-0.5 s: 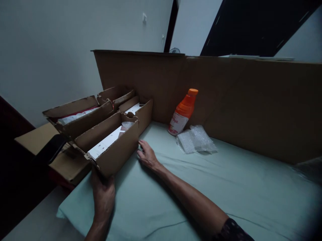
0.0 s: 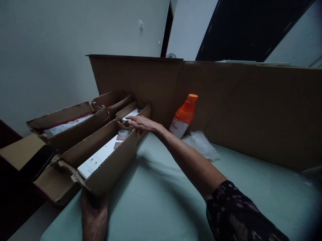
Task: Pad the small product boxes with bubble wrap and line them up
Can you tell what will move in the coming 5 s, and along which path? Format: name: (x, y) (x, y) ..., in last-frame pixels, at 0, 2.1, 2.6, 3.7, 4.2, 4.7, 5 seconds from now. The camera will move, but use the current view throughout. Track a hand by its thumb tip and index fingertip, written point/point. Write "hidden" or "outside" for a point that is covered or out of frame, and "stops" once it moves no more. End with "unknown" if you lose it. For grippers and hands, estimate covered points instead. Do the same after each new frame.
cardboard box with red snack packets: hidden hidden hidden hidden outside (255, 233) (246, 227)
cardboard box with white carton: (98, 157) (121, 162) stops
bubble wrap sheet: (202, 144) (202, 144) (202, 144) (202, 144) (203, 151) (229, 150) outside

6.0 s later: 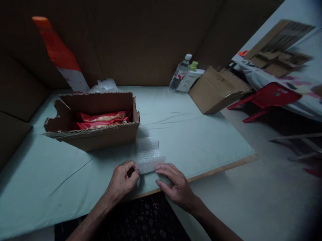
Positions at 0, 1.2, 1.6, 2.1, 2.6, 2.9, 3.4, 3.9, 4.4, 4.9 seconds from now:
cardboard box with red snack packets: (96, 123) (96, 123) (96, 123) (96, 123) (96, 123) (96, 123) (103, 124) (106, 119) (134, 108) (56, 120)
bubble wrap sheet: (149, 155) (149, 159) (146, 161) (144, 167) (145, 175) (157, 144) (125, 136) (52, 79) stops
left hand: (137, 170)/(137, 175) (140, 175)/(148, 170) (141, 176)/(145, 172) (134, 171)/(136, 167) (134, 177)/(132, 161) (107, 163)/(103, 147) (82, 151)/(87, 142) (72, 150)/(49, 136) (101, 142)/(93, 128) (63, 158)/(33, 149)
right hand: (158, 179)/(154, 174) (159, 161)/(155, 154) (155, 173)/(152, 170) (151, 177)/(148, 172) (147, 177)/(142, 162) (157, 145)/(152, 143) (119, 123)/(122, 128) (149, 114)/(147, 109) (150, 123)/(152, 121) (91, 115)/(86, 102)

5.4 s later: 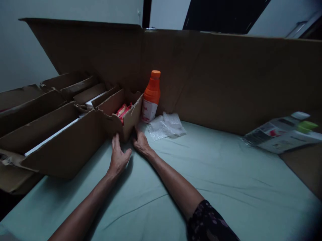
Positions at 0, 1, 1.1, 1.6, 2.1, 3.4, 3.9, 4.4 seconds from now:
cardboard box with white and purple packs: (307, 167) (307, 167) (307, 167) (307, 167) (307, 167) (307, 167) (269, 178) (226, 191)
left hand: (130, 147)/(118, 132) outside outside (5, 150)/outside outside (161, 208)/(163, 187) (167, 224)/(174, 203) (172, 224)/(167, 197)
right hand: (133, 139)/(133, 126) (128, 137)/(127, 132) (128, 137)/(127, 132) (126, 136)/(126, 132) (127, 136)/(126, 132) outside/(234, 240) unknown

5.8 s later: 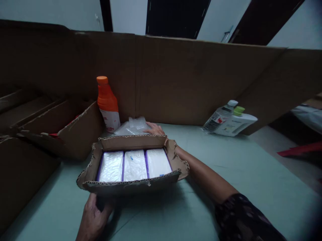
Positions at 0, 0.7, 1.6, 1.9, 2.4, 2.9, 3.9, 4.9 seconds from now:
cardboard box with white and purple packs: (133, 166) (126, 163) (118, 164) (116, 164) (123, 167) stops
bubble wrap sheet: (135, 127) (199, 210) (199, 228) (201, 216) outside outside outside (91, 236)
left hand: (110, 194)/(105, 187) (111, 198)/(105, 185) (96, 197)/(93, 185) (95, 199)/(92, 185) outside outside outside outside/(10, 221)
right hand: (145, 136)/(143, 131) outside/(204, 213) (177, 203)/(171, 188) (174, 214)/(168, 203) outside outside outside (216, 236)/(190, 208)

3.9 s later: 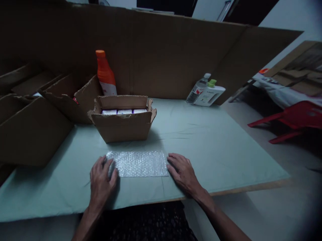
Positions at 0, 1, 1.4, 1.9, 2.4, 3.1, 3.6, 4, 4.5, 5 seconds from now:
cardboard box with white and purple packs: (123, 119) (123, 119) (123, 119) (123, 119) (123, 119) (145, 130) (74, 145) (53, 140) (50, 133) (50, 132)
bubble wrap sheet: (137, 164) (124, 101) (126, 111) (129, 113) (37, 129) stops
left hand: (114, 167)/(113, 159) (84, 119)/(87, 109) unknown
right hand: (168, 165)/(165, 158) (168, 109)/(159, 103) (151, 110)/(152, 113) (145, 99)/(146, 104) (168, 111)/(163, 112) (160, 139)/(162, 130) (103, 136)/(103, 119) (89, 138)/(90, 125) (87, 147)/(85, 132) (89, 151)/(88, 142)

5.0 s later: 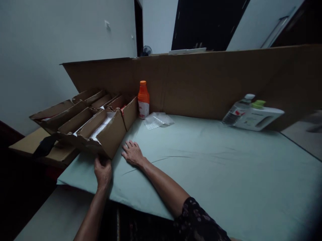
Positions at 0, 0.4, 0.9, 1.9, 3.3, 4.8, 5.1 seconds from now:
bubble wrap sheet: (102, 127) (102, 127) (102, 127) (102, 127) (103, 132) (142, 121) (142, 121)
small rolled bubble wrap: hidden hidden hidden hidden (95, 112) (100, 102) (143, 94)
left hand: (108, 159)/(102, 153) (107, 160)/(100, 152) (107, 160)/(101, 153) (108, 160)/(100, 153) (102, 154)/(94, 149) (101, 151)/(95, 150) (102, 153)/(95, 152)
right hand: (121, 154)/(122, 146) (125, 164)/(126, 154) (130, 170)/(131, 161) (132, 171)/(132, 162) (105, 128)/(106, 126) (108, 92)/(107, 94) (143, 90)/(147, 93)

